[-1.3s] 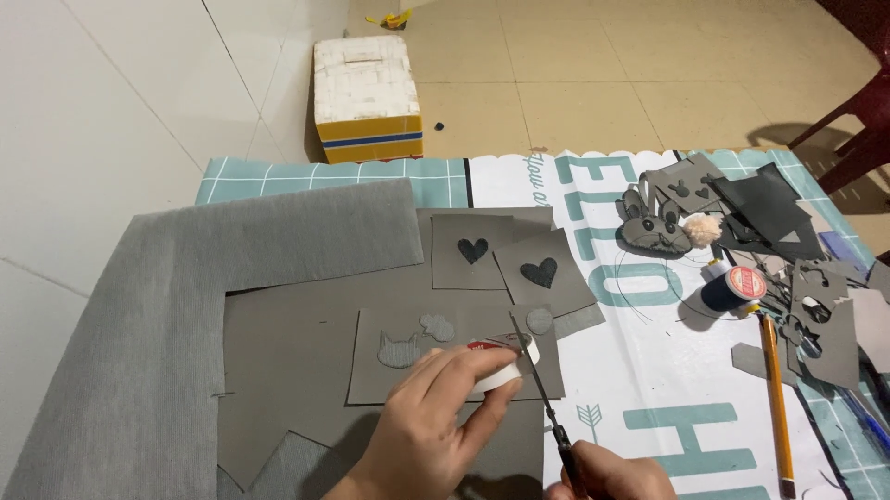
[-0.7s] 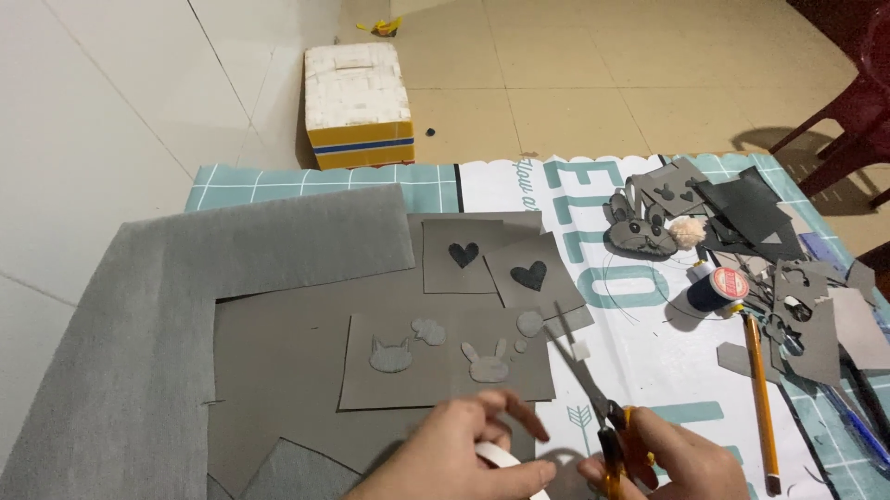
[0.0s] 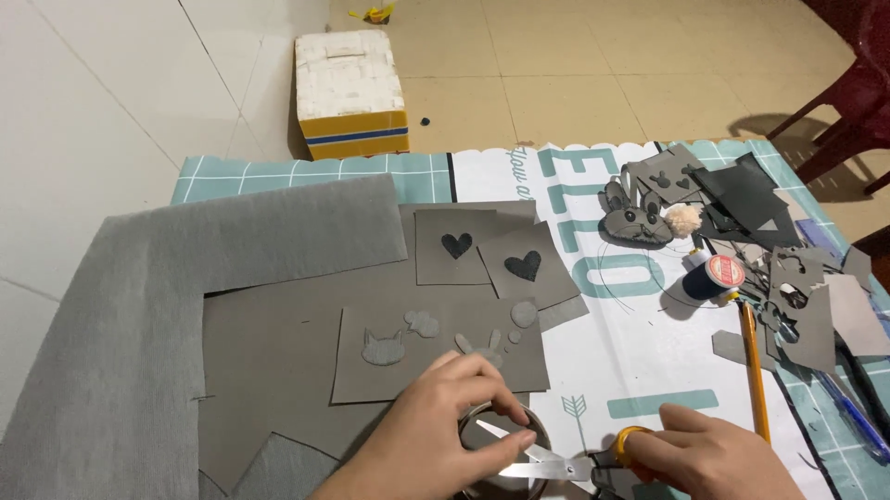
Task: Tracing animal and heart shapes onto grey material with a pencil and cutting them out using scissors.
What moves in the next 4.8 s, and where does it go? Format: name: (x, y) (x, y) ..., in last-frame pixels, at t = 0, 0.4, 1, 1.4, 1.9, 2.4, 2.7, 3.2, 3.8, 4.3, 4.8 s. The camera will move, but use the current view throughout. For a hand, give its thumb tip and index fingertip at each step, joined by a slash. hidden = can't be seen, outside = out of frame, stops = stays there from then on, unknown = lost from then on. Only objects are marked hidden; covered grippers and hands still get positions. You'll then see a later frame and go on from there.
orange-handled scissors: (581, 469) (583, 473) (662, 390) (651, 381) stops
small piece of white tape: (537, 453) (535, 454) (519, 382) (528, 399) (527, 398) (525, 371) (513, 314) (512, 302) (501, 300) (540, 270) (517, 344)
small grey circle cutout: (515, 336) (515, 336) (515, 336) (515, 336) (515, 336) (515, 336) (515, 336) hidden hidden (513, 328) (496, 364)
left hand: (531, 435)/(524, 427) (533, 442)/(525, 445) (512, 385)/(519, 379) (521, 401)/(527, 401) (517, 398)/(523, 396) (498, 381)/(490, 332) (482, 373)/(491, 332) (486, 373)/(501, 346) (492, 389)/(492, 367) (486, 369)/(495, 345) (489, 360)/(497, 356)
right hand: (623, 483)/(636, 467) (618, 490)/(630, 464) (677, 445)/(701, 413) (637, 412)/(640, 393) (535, 402)/(537, 412) (536, 374)/(539, 387) (541, 343)/(523, 321) (529, 348)/(518, 305) (520, 336)/(503, 305) (525, 333)/(538, 285) (526, 368)/(528, 353)

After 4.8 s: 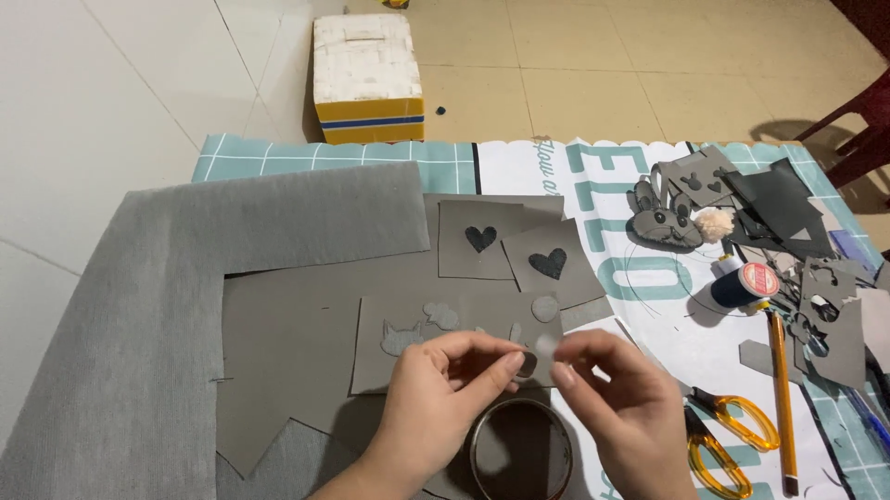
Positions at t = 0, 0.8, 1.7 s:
small piece of white tape: (547, 344) (532, 367) (534, 375)
left hand: (520, 359)/(527, 355) (522, 357)/(533, 355) (530, 371)/(540, 372)
right hand: (556, 369)/(558, 354) (547, 375)/(547, 382) (546, 382)/(550, 390)

